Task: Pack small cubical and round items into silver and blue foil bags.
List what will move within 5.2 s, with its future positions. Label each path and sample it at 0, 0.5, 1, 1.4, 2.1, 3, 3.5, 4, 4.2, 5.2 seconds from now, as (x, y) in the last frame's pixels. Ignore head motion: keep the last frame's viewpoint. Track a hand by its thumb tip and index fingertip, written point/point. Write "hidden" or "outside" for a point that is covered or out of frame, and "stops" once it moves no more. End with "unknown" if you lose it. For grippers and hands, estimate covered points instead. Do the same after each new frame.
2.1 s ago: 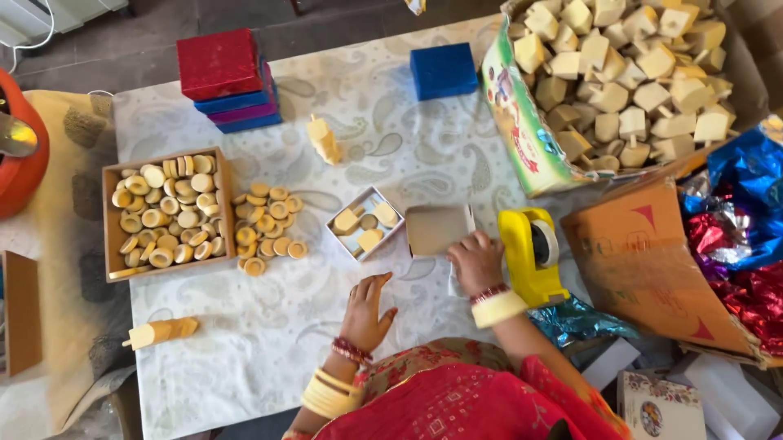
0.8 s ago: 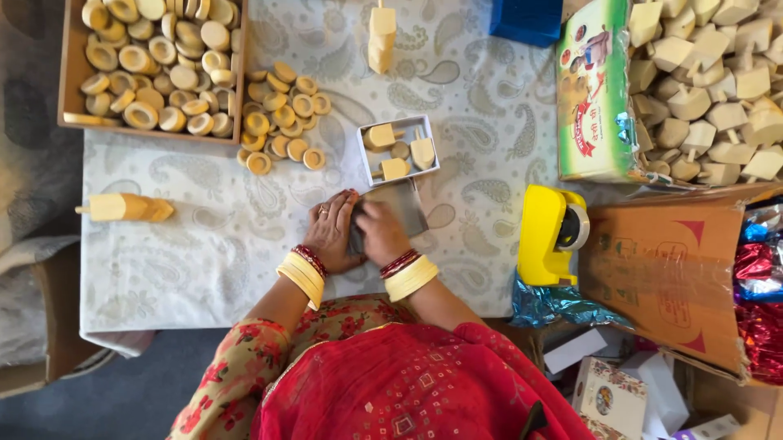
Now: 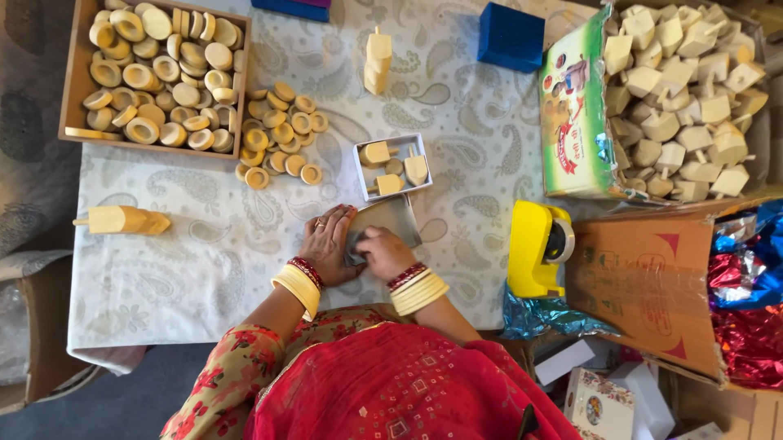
floral printed box lid: (387, 225) (380, 237) (382, 238) (374, 237) (384, 237) (376, 233) (380, 235) (374, 238) (377, 244) (390, 165)
small white cloth: (361, 242) (413, 223) (400, 235) (385, 222) hidden hidden (441, 231) (416, 245) (433, 271) (421, 263)
left hand: (362, 266)/(349, 208) (357, 281)/(357, 258) (349, 220)/(354, 223) (345, 217)/(351, 224) (329, 206)/(345, 212) (341, 216)/(347, 219) (344, 219)/(350, 221) (342, 215)/(349, 217) (343, 219)/(350, 222) (368, 166)/(359, 167)
right hand: (371, 253)/(359, 248) (422, 233)/(416, 225) (409, 237)/(406, 230) (371, 244)/(385, 208) (334, 252)/(333, 227) (360, 277)/(345, 259) (440, 245)/(437, 236) (414, 257)/(415, 242) (441, 275)/(437, 265) (421, 160)/(421, 152)

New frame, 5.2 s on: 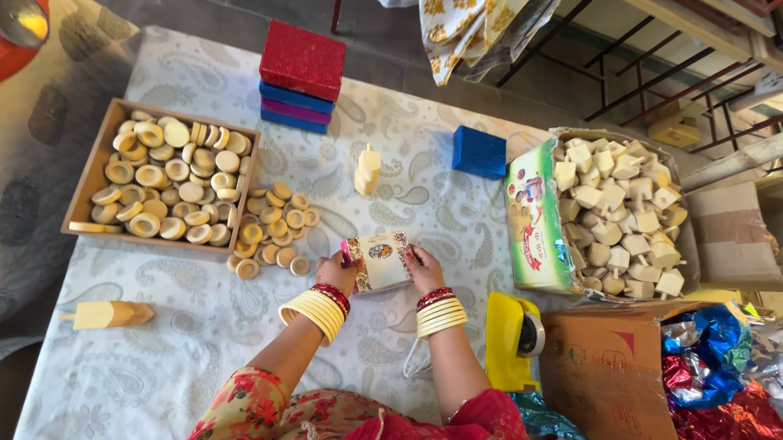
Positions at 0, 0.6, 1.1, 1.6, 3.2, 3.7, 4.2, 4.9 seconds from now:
floral printed box lid: (380, 262) (379, 267) (376, 275) (379, 272) (537, 359) stops
blue and silver foil sheet: hidden hidden hidden hidden (753, 344) (715, 335) (774, 343) (751, 334)
left hand: (359, 262)/(351, 262) (361, 283)/(350, 274) (363, 276)/(361, 241) (369, 278)/(362, 246) unknown
right hand: (406, 254)/(406, 246) (402, 274)/(406, 265) (392, 280)/(401, 251) (372, 276)/(382, 247) outside (729, 350)/(734, 347) outside (683, 388)/(699, 382)

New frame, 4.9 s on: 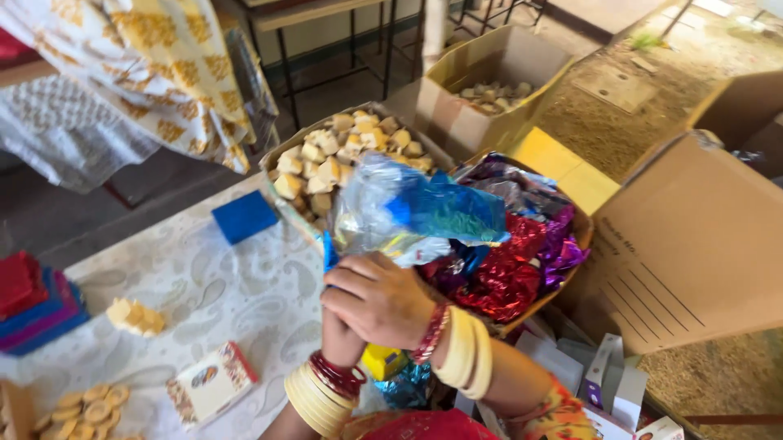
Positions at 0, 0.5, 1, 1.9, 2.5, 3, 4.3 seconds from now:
blue and silver foil sheet: (410, 210) (311, 275) (325, 292) (235, 282) (300, 344) (339, 371) (440, 231)
small blue foil scrap: hidden hidden hidden (564, 272) (438, 325) (728, 401) hidden
left hand: (375, 300)/(366, 277) (298, 328)/(300, 313) (303, 353)/(296, 331) (186, 376)/(194, 357) (261, 358)/(271, 340) (291, 380)/(293, 362) (436, 278)/(435, 267)
right hand: (332, 309)/(329, 298) (429, 278)/(426, 258) (381, 322)/(375, 277) (560, 299)/(561, 294) (419, 386)/(424, 335) (423, 369)/(418, 312) (515, 282)/(507, 258)

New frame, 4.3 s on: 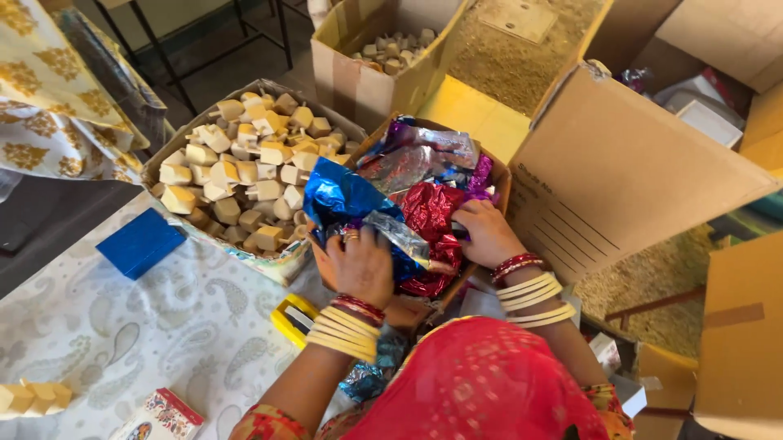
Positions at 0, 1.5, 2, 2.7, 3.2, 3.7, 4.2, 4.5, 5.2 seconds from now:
blue and silver foil sheet: (361, 214) (344, 211) (319, 214) (319, 214) (319, 214) (319, 214) (351, 212) (342, 214) (353, 216)
magenta foil sheet: (480, 177) (480, 177) (480, 177) (480, 177) (480, 177) (410, 167) (460, 207) stops
left hand: (382, 255)/(380, 243) (401, 256)/(385, 209) (384, 270)/(375, 235) (244, 306)/(208, 296) (287, 291)/(267, 275) (412, 296)/(411, 257) (417, 276)/(418, 258) (416, 271)/(417, 232) (413, 274)/(417, 241)
right hand: (463, 244)/(452, 221) (474, 250)/(457, 212) (465, 226)/(436, 184) (427, 146)/(427, 123) (436, 142)/(440, 137) (453, 161)/(460, 160) (451, 254)/(436, 247) (433, 246)/(430, 237) (441, 179)/(439, 175)

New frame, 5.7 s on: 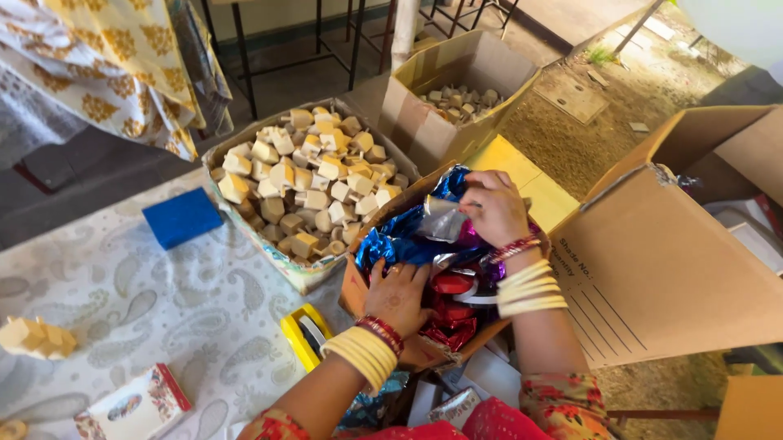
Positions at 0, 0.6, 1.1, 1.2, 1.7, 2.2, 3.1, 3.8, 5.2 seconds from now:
blue and silver foil sheet: (443, 220) (474, 241) (502, 214) (512, 206) (508, 204) (505, 202) (525, 189) (731, 225) (236, 362)
magenta foil sheet: (522, 270) (522, 270) (522, 270) (522, 270) (522, 270) (522, 270) (522, 270) (522, 270) (541, 190)
left hand: (435, 315)/(429, 265) (452, 335)/(451, 289) (453, 345)/(449, 292) (451, 341)/(447, 292) (461, 310)/(450, 249) (470, 291)/(479, 276) (449, 332)/(472, 296) (442, 311)/(463, 274) (167, 392)/(168, 392)
right hand: (461, 203)/(465, 206) (491, 232)/(492, 227) (537, 189)/(538, 184) (553, 176)/(554, 173) (543, 181)/(544, 175) (528, 174)/(531, 167) (655, 153)/(660, 148) outside (517, 223)/(529, 188)

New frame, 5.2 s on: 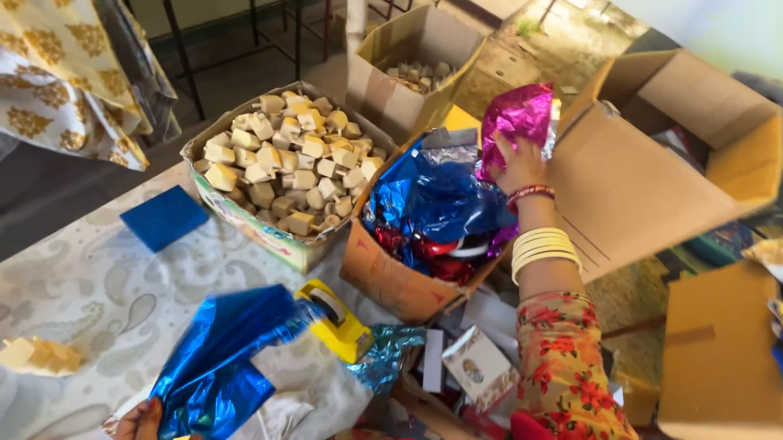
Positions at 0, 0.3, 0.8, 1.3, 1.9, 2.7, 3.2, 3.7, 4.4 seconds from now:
floral printed box lid: (122, 418) (122, 418) (122, 418) (122, 418) (122, 418) (122, 418) (122, 418) (122, 418) (185, 368)
blue and silver foil sheet: (224, 354) (246, 341) (290, 308) (279, 292) (284, 350) (225, 415) (222, 397) (202, 431) (200, 415)
magenta foil sheet: (516, 122) (511, 130) (500, 173) hidden hidden hidden hidden hidden hidden
left hand: (152, 398)/(154, 399) (163, 378)/(168, 378) (214, 318)/(215, 317) (210, 321)/(212, 320) (239, 370)/(244, 364) outside (239, 434)/(195, 404) outside outside/(196, 416)
right hand: (490, 164)/(498, 129) (498, 164)/(497, 152) (464, 172)/(466, 173) (512, 152)/(511, 147) (304, 366)/(284, 341) (244, 395)/(244, 387) (218, 374)/(208, 387) (215, 352)/(209, 331) (249, 347)/(261, 320)

